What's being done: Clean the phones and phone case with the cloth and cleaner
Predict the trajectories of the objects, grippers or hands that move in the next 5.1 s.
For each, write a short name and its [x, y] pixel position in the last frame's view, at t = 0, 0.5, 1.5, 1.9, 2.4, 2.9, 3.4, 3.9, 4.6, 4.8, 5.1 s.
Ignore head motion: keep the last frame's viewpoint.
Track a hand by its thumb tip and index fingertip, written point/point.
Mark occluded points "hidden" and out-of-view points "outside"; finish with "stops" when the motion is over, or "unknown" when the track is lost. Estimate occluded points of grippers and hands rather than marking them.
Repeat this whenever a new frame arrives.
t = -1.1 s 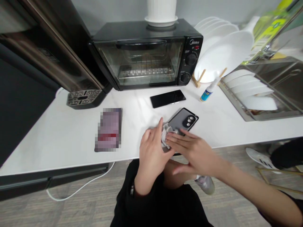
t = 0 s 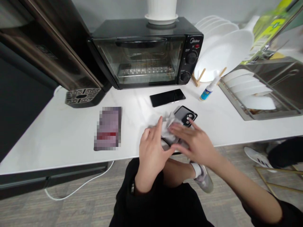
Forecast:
light gray cleaning cloth: [169, 127] [175, 117] [166, 131] [166, 131] [176, 119] [172, 119] [166, 135] [174, 117] [177, 111] [168, 129] [168, 129]
right hand: [170, 148]/[169, 129] [172, 144]/[172, 124] [164, 155]/[166, 127] [167, 157]/[166, 129] [173, 150]/[175, 126] [169, 146]/[168, 126] [171, 157]/[168, 132] [173, 145]/[173, 125] [173, 142]/[172, 123] [171, 151]/[168, 129] [170, 152]/[168, 129]

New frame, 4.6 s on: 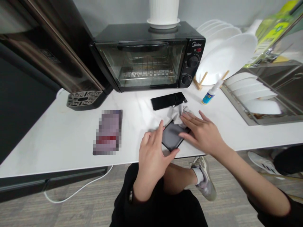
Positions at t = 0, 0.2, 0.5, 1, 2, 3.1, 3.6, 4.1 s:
light gray cleaning cloth: [179, 114] [169, 133] [169, 132] [167, 135] [168, 137] [176, 118] [173, 126] [169, 139]
right hand: [174, 146]/[173, 126] [172, 156]/[169, 133] [171, 157]/[169, 133] [166, 160]/[167, 133] [170, 159]/[167, 134] [173, 149]/[172, 128] [178, 154]/[173, 133] [173, 166]/[170, 135]

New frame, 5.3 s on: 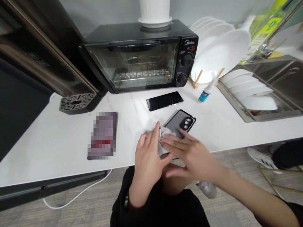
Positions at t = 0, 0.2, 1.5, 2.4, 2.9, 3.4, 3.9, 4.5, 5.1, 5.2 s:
light gray cleaning cloth: [165, 139] [169, 132] [189, 117] [182, 121] [171, 118] [168, 132] [167, 137] [168, 120] [166, 134] [164, 130]
right hand: [170, 165]/[166, 136] [169, 160]/[169, 132] [183, 151]/[183, 130] [178, 145]/[172, 129] [170, 146]/[165, 132] [179, 152]/[170, 136] [177, 153]/[168, 135] [173, 151]/[167, 132] [174, 156]/[167, 133] [177, 154]/[168, 137]

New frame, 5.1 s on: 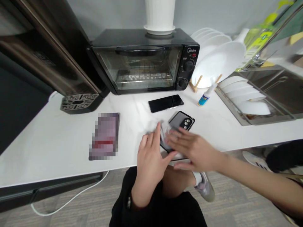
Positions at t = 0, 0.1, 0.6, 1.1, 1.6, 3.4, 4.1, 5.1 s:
gray phone case with black rim: [176, 131] [175, 129] [166, 128] [170, 126] [164, 128] [161, 116] [157, 127] [164, 110]
light gray cleaning cloth: [167, 134] [165, 131] [174, 124] [199, 101] [165, 120] [150, 145] [159, 115] [154, 139]
left hand: [174, 148]/[160, 121] [173, 148]/[159, 121] [158, 139]/[144, 119] [159, 139]/[161, 131] [156, 141]/[158, 133] [153, 142]/[154, 147] [154, 139]/[154, 133] [153, 143]/[156, 143]
right hand: [175, 156]/[168, 134] [178, 154]/[169, 137] [177, 134]/[173, 128] [200, 111]/[199, 109] [165, 141]/[161, 116] [158, 167]/[142, 137] [158, 131]/[152, 111] [158, 162]/[143, 136]

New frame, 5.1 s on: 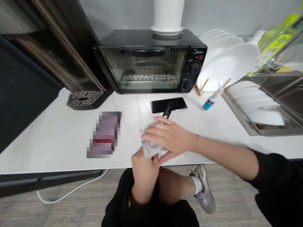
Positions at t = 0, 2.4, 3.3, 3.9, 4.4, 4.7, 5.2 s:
gray phone case with black rim: [166, 114] [174, 113] [174, 106] [175, 111] [170, 122] [166, 128] [167, 127]
light gray cleaning cloth: [152, 144] [157, 140] [160, 135] [157, 143] [156, 144] [162, 133] [168, 117]
left hand: [152, 146]/[155, 147] [163, 140]/[164, 143] [162, 140]/[163, 140] [161, 141]/[162, 143] unknown
right hand: [154, 168]/[141, 139] [161, 139]/[152, 130] [164, 132]/[153, 126] [159, 145]/[150, 135] [159, 147]/[148, 135] [164, 128]/[155, 123] [168, 114]/[159, 112]

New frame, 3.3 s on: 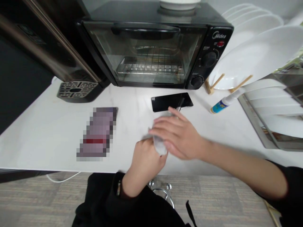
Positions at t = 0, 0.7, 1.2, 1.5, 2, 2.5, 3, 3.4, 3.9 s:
gray phone case with black rim: [179, 106] [179, 111] [172, 124] [168, 131] [169, 130] [168, 132] [167, 133] [171, 129] [164, 139]
light gray cleaning cloth: [160, 143] [155, 152] [154, 154] [162, 140] [171, 121] [171, 124] [170, 125] [176, 118] [165, 134]
right hand: [165, 140]/[152, 130] [157, 155]/[147, 141] [157, 158]/[145, 142] [165, 135]/[154, 126] [171, 118]/[160, 113] [169, 121]/[159, 116] [170, 120]/[159, 116] [173, 115]/[161, 112] [168, 128]/[157, 122]

